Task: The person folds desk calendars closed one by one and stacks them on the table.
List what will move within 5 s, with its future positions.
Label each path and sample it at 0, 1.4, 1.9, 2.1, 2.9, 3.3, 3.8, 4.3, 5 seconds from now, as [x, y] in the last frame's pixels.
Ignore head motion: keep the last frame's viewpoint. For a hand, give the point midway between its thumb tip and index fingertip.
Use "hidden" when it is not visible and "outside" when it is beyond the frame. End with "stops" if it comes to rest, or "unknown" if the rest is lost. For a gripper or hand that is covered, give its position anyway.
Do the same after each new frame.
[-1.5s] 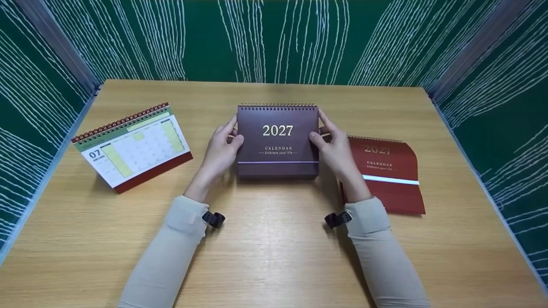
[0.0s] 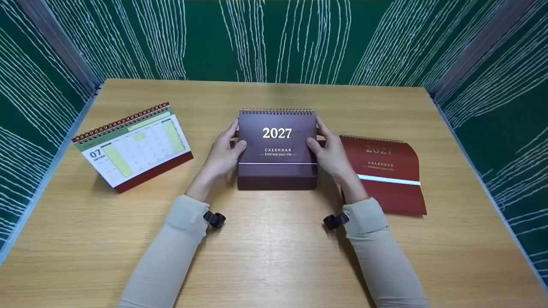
dark brown 2027 desk calendar: [277, 149] [277, 159] [277, 162] stops
left hand: [252, 127] [256, 137] [255, 141] [256, 142] [257, 142] [254, 132] [261, 118] [267, 123] [275, 137]
right hand: [322, 123] [318, 139] [320, 141] [321, 142] [320, 142] [327, 129] [314, 121] [303, 130] [296, 141]

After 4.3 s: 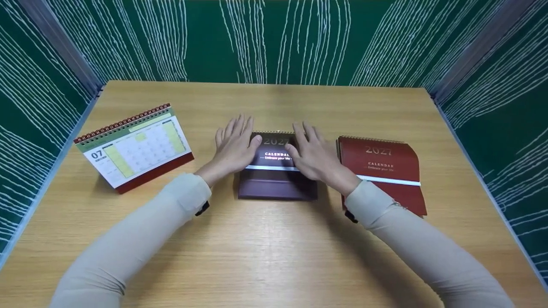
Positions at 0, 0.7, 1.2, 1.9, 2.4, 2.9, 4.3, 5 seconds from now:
left hand: [267, 124] [275, 138] [280, 147] [280, 150] [281, 152] [281, 152] [279, 153] [272, 151]
right hand: [303, 131] [296, 142] unknown

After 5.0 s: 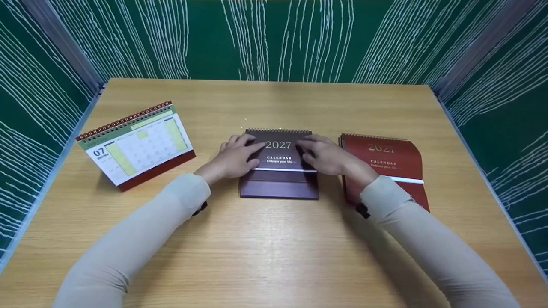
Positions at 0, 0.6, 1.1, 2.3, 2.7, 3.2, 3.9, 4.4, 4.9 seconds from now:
dark brown 2027 desk calendar: [278, 163] [279, 163] [279, 163] [279, 163] [280, 163] [279, 163] [278, 155] [280, 147] [282, 146]
left hand: [274, 149] [260, 136] [253, 142] [258, 149] [260, 151] [259, 151] [260, 144] [258, 133] [258, 128]
right hand: [311, 146] [327, 136] [324, 148] [329, 146] [327, 145] [324, 146] [324, 143] [325, 133] [327, 130]

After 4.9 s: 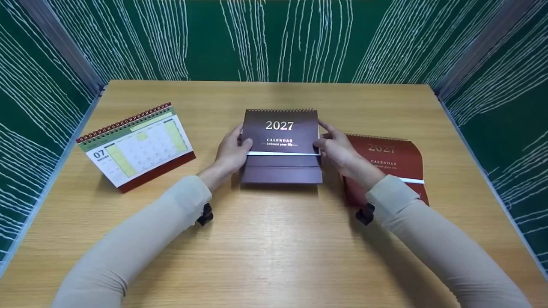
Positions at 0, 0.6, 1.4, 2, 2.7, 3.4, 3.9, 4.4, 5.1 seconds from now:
dark brown 2027 desk calendar: [282, 146] [289, 145] [316, 142] [352, 147] [381, 161] [385, 167] stops
left hand: [257, 129] [264, 130] [290, 126] [325, 129] [352, 144] [358, 150] stops
right hand: [327, 130] [333, 124] [362, 121] [397, 126] [423, 141] [429, 149] stops

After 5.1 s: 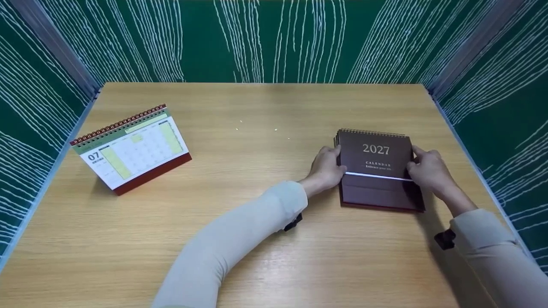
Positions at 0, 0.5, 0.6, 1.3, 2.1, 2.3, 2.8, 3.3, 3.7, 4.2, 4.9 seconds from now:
left hand: [353, 152] [352, 153] [352, 154] [342, 150] [281, 132] [265, 130] [213, 126] [164, 129] [122, 136] [91, 147] [93, 147]
right hand: [423, 152] [423, 152] [423, 152] [424, 138] [389, 121] [378, 118] [341, 113] [298, 112] [273, 114] [241, 113] [210, 113]

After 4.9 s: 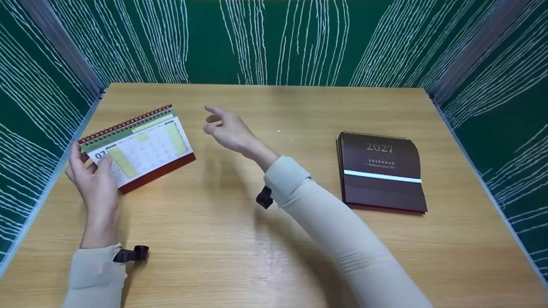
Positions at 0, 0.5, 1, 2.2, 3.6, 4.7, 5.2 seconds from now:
left hand: [100, 145] [110, 148] [118, 149] [126, 148] [115, 143] [110, 145] unknown
right hand: [215, 114] [188, 113] [190, 113] [193, 112] [186, 97] [186, 94] [188, 93]

